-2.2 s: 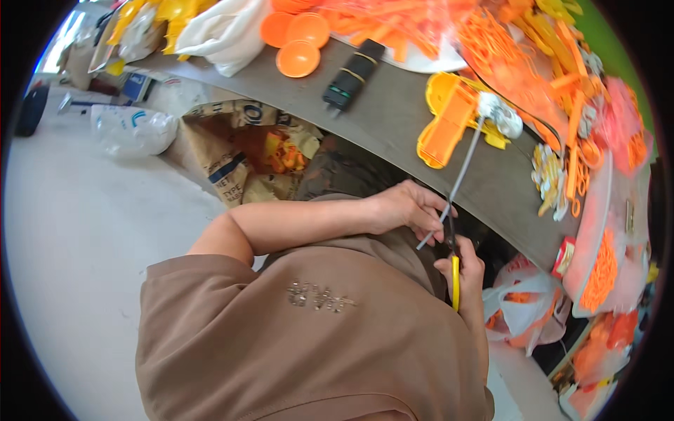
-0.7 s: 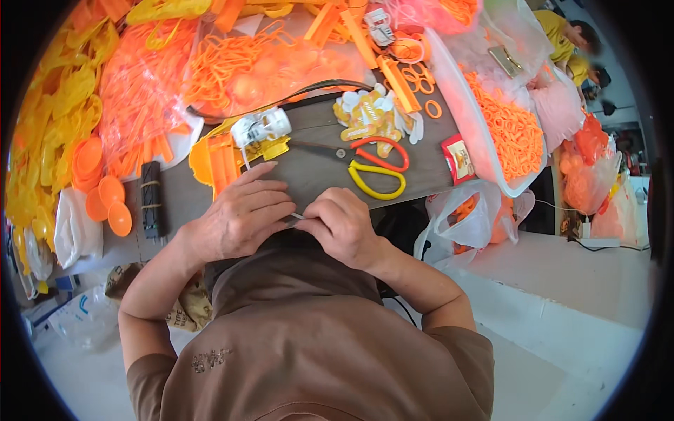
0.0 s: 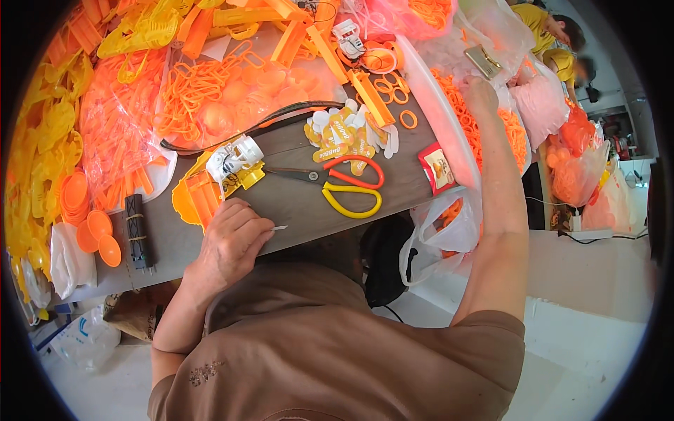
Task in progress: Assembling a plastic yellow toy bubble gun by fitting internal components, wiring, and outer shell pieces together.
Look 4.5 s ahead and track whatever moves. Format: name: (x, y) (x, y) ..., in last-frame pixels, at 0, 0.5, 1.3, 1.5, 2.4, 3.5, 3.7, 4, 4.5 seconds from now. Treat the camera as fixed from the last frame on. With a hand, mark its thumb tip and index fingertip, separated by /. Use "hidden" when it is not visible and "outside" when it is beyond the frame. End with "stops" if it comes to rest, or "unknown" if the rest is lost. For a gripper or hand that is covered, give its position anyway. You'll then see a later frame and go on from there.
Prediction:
thin clear tube: (278, 227) (284, 193) (261, 183) (264, 185) (257, 186) (235, 212) (234, 216) (256, 203) (288, 185)
clear round plastic cap: hidden hidden (267, 166) (264, 172) (252, 182) (249, 213) (245, 218) (262, 221) (250, 181)
left hand: (270, 233)/(268, 226) (273, 207)/(269, 201) (251, 196)/(243, 193) (254, 197)/(246, 194) (248, 195)/(242, 195) (248, 222)/(246, 192) (252, 228)/(246, 199) (262, 223)/(262, 204) (248, 196)/(251, 166)
right hand: (463, 86)/(465, 83) (428, 94)/(415, 74) (300, 161)/(279, 158) (294, 165)/(280, 170) (270, 181)/(261, 156) (249, 231)/(255, 191) (255, 222)/(255, 213) (277, 217)/(275, 213) (319, 154)/(308, 150)

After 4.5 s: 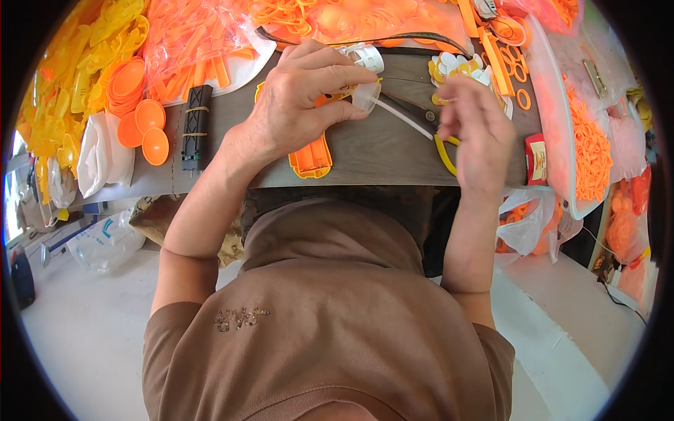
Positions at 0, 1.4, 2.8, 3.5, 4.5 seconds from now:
yellow toy gun body with orange handle and white motor: (314, 137) (314, 137) (285, 127) (298, 110) (298, 110)
thin clear tube: (402, 117) (362, 131) hidden (370, 134) (370, 134)
clear round plastic cap: (365, 96) (345, 106) (344, 116) (355, 104) (355, 104)
left hand: (352, 115)/(369, 81) (338, 112)/(353, 93) (293, 153)/(285, 106) (299, 158)/(275, 94) (304, 157)/(277, 96)
right hand: (448, 95)/(434, 87) (374, 124)/(355, 104) (346, 125)/(371, 88) (440, 127)/(448, 118) (575, 117)/(573, 110)

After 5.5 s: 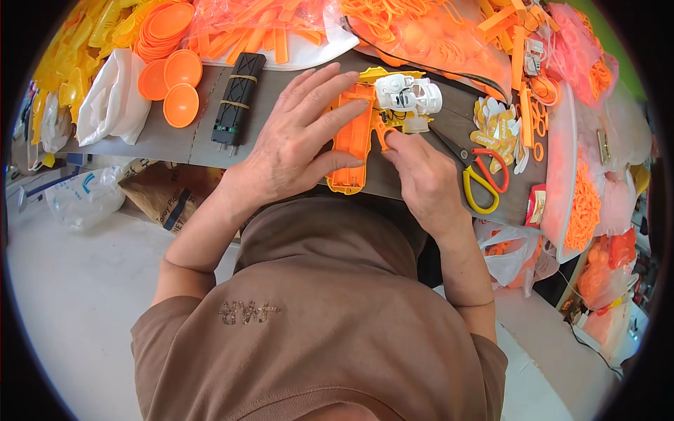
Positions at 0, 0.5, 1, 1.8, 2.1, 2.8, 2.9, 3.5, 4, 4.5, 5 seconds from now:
yellow toy gun body with orange handle and white motor: (362, 116) (365, 115) (362, 119) (355, 114) (353, 116) (346, 118) (342, 116) (350, 113) stops
orange ring trigger: (383, 131) (378, 139) (380, 139) (378, 136) (376, 139) (366, 144) (364, 145) (372, 142) stops
black battery pack with rubber bands: (238, 100) (238, 100) (257, 81) (307, 40) (336, 31) (313, 50) (312, 54) (308, 24) (265, 103) (254, 104) (254, 104)
left hand: (351, 160)/(363, 106) (354, 151)/(377, 126) (303, 121)/(290, 69) (313, 41)/(322, 34) (351, 48)/(351, 30) (330, 89)/(317, 49) (328, 89)/(313, 51) (311, 58)/(299, 26) (267, 130)/(253, 100) (122, 4)/outside outside
right hand: (392, 157)/(391, 142) (387, 154)/(392, 148) (387, 162)/(387, 147) (344, 200)/(343, 157) (341, 204)/(342, 159) (329, 200)/(335, 156) (332, 197)/(334, 157) (330, 201)/(336, 159) (452, 168)/(458, 148) (484, 155)/(489, 141) (454, 140)/(455, 127)

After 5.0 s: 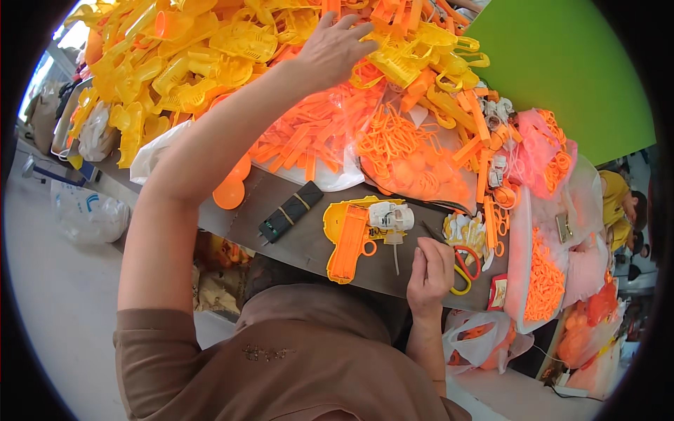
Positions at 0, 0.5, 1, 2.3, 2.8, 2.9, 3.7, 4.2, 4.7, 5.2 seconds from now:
yellow toy gun body with orange handle and white motor: (356, 227) (356, 227) (356, 227) (356, 227) (356, 227) (356, 227) (344, 256) (374, 248) (390, 264) (386, 273)
thin clear tube: (396, 260) (396, 260) (396, 260) (396, 260) (396, 260) (396, 260) (380, 269) hidden hidden hidden
yellow outer shell half: (411, 57) (391, 54) (360, 266) (366, 220) (367, 221) (367, 221) (366, 224) (377, 262) (384, 287) (379, 297)
left hand: (349, 54)/(365, 44) (356, 61)/(361, 49) (341, 294)/(349, 238) (355, 238)/(353, 198) (355, 239)/(354, 200) (354, 239)/(355, 200) (352, 243)/(356, 202) (356, 278)/(360, 230) (359, 290)/(368, 241) (351, 298)/(370, 244)
right hand: (424, 250)/(425, 241) (433, 256)/(450, 238) (401, 275)/(400, 254) (413, 237)/(412, 224) (412, 236)/(410, 223) (412, 235)/(409, 223) (389, 242)/(401, 219) (405, 278)/(440, 235) (405, 328)/(442, 234) (385, 312)/(428, 255)

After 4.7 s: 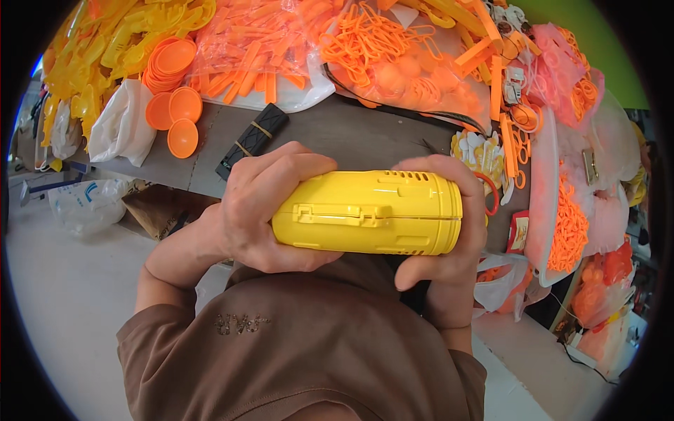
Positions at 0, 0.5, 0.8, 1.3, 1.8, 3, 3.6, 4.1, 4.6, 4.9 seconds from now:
yellow toy gun body with orange handle and white motor: (363, 202) (360, 214) (389, 215) (256, 163) (269, 168) (313, 217) (312, 216) (314, 206) (329, 204) (320, 204)
thin clear tube: hidden hidden hidden (356, 126) (328, 113) (367, 190) (373, 184) (376, 169) (388, 165) (385, 165)
orange ring trigger: hidden hidden hidden (300, 169) (310, 175) (343, 224) (344, 219) (349, 207) (364, 206) (355, 205)
yellow outer shell half: (366, 232) (360, 246) (380, 233) (232, 157) (251, 164) (301, 222) (302, 220) (305, 210) (320, 208) (312, 207)
orange dome cap: hidden hidden hidden hidden hidden hidden hidden (438, 120) (421, 176) (413, 197)
left hand: (332, 237)/(331, 168) (325, 246)/(337, 173) (354, 247)/(404, 157) (235, 198)/(266, 100) (247, 197)/(291, 126) (311, 213)/(323, 161) (303, 196)/(318, 149) (306, 182)/(322, 142) (323, 180)/(340, 137) (316, 176)/(332, 140)
right hand: (394, 293)/(446, 155) (368, 268)/(424, 186) (365, 255)/(429, 167) (343, 261)/(365, 170) (354, 244)/(350, 186) (391, 183)/(400, 156) (417, 113)/(441, 110) (442, 123)/(453, 111) (426, 172)/(418, 151) (412, 204)/(397, 182)

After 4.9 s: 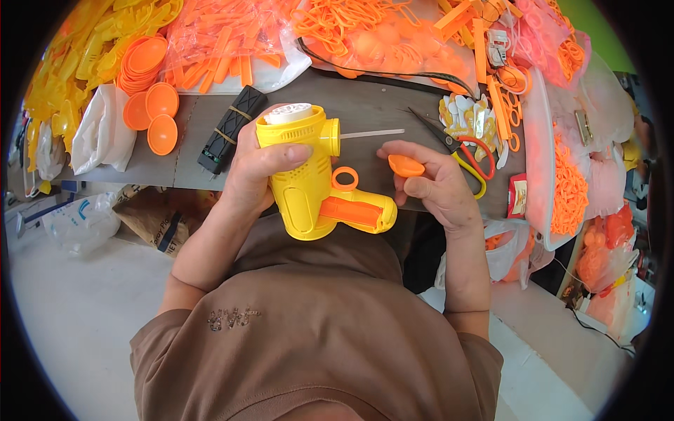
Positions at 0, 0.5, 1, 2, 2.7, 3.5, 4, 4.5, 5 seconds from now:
yellow toy gun body with orange handle and white motor: (307, 181) (306, 185) (303, 189) (284, 164) (275, 185) (296, 172) (309, 183) (310, 190) (312, 174)
thin clear tube: (372, 134) (369, 145) (360, 150) (335, 100) (329, 126) (353, 117) (377, 132) (370, 160) (381, 162)
orange ring trigger: (344, 178) (340, 188) (339, 193) (316, 150) (309, 181) (331, 166) (348, 185) (348, 193) (349, 195)
yellow outer shell half: (299, 185) (296, 191) (294, 193) (271, 162) (263, 188) (285, 174) (300, 189) (303, 206) (308, 211)
orange dome cap: (405, 165) (408, 152) (391, 148) (381, 190) (368, 220) (388, 202) (394, 223) (383, 223) hidden
orange plastic ring: (514, 142) (514, 142) (514, 142) (514, 142) (514, 142) (513, 141) (468, 151) (369, 160) (359, 158)
left hand: (299, 151)/(313, 115) (295, 156)/(315, 122) (289, 156)/(316, 122) (246, 118)/(283, 96) (239, 158)/(279, 117) (269, 144)/(290, 103) (300, 154)/(318, 113) (323, 177)/(324, 131) (332, 183)/(322, 127)
right hand: (405, 172)/(386, 151) (405, 160)/(399, 138) (403, 157)/(372, 113) (378, 207)/(364, 155) (365, 235)/(354, 200) (512, 148)/(515, 144) (466, 166)/(477, 141) (379, 178)/(369, 98) (355, 181)/(365, 121)

